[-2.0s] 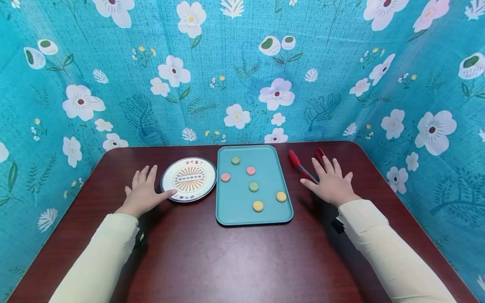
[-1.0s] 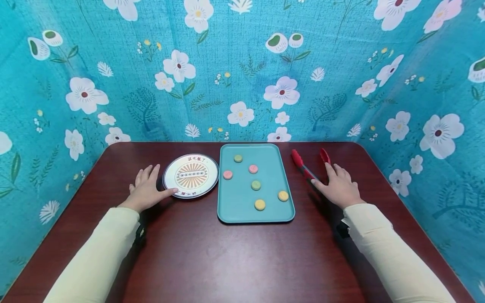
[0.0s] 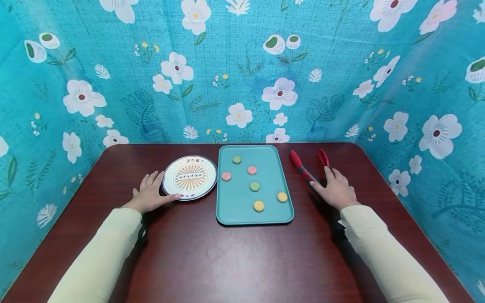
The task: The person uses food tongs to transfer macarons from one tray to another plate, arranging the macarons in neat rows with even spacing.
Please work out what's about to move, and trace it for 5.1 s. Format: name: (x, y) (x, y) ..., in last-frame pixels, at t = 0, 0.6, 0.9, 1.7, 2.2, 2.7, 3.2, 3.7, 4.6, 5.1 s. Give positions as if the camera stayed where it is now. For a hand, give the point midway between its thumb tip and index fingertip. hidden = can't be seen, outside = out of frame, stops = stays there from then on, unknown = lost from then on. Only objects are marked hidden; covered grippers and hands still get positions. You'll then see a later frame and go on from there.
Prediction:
red-tipped metal tongs: (313, 169) (313, 169) (313, 169) (315, 169) (315, 169) (314, 169) (316, 169) (316, 166) (309, 164) (302, 163)

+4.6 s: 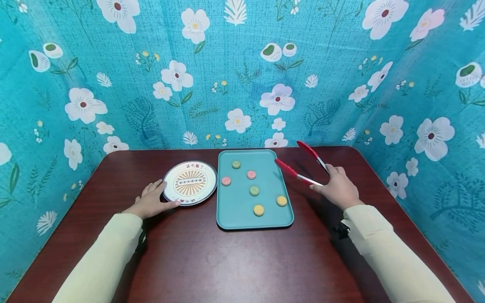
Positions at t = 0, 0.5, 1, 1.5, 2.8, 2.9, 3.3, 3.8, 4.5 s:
red-tipped metal tongs: (307, 167) (300, 166) (293, 168) (291, 170) (278, 176) (278, 178) (277, 183) (277, 187) (281, 191)
right hand: (325, 177) (319, 178) (313, 179) (311, 180) (299, 185) (298, 186) (298, 190) (298, 194) (303, 197)

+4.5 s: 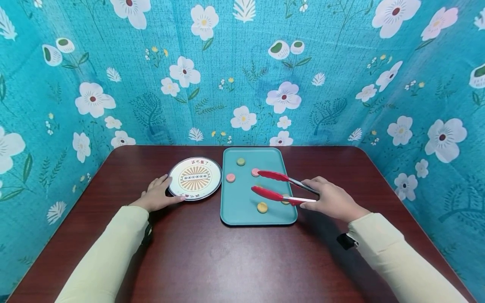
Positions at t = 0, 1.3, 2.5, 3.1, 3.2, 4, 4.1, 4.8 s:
red-tipped metal tongs: (286, 189) (293, 201) (294, 208) (294, 209) (294, 209) (291, 205) (291, 205) (286, 196)
yellow macaron: (262, 207) (262, 207) (262, 207) (262, 206) (262, 206) (260, 202) (260, 202) (255, 192)
right hand: (308, 196) (316, 207) (314, 212) (315, 213) (315, 213) (313, 210) (312, 209) (307, 201)

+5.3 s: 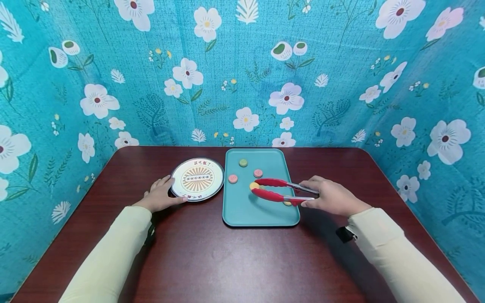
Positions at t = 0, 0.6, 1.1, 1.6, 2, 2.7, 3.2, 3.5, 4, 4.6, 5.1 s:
red-tipped metal tongs: (286, 191) (280, 186) (275, 181) (269, 177) (267, 175) (260, 172) (255, 170) (252, 167) (246, 165) (240, 164) (236, 163)
yellow macaron: (254, 186) (250, 181) (245, 176) (240, 173) (237, 171) (232, 167) (228, 165) (225, 162) (220, 160) (214, 159) (210, 158)
right hand: (306, 196) (301, 190) (295, 185) (288, 181) (286, 179) (278, 175) (272, 172) (269, 171) (263, 168) (256, 167) (251, 165)

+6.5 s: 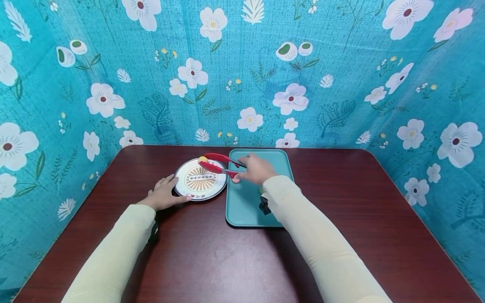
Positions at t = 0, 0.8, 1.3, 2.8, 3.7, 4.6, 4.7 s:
red-tipped metal tongs: (227, 166) (221, 168) (218, 170) stops
right hand: (239, 169) (234, 172) (232, 173) stops

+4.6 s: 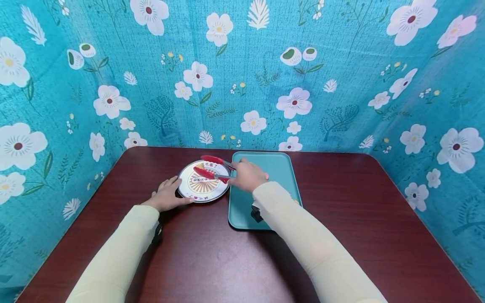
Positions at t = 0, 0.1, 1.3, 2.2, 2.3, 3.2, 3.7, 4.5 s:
red-tipped metal tongs: (219, 169) (220, 169) (228, 169) (240, 171) (241, 171) (260, 176) (275, 181) (288, 186)
right hand: (233, 173) (234, 173) (243, 175) (256, 177) (258, 178) (279, 185) (294, 190) (308, 196)

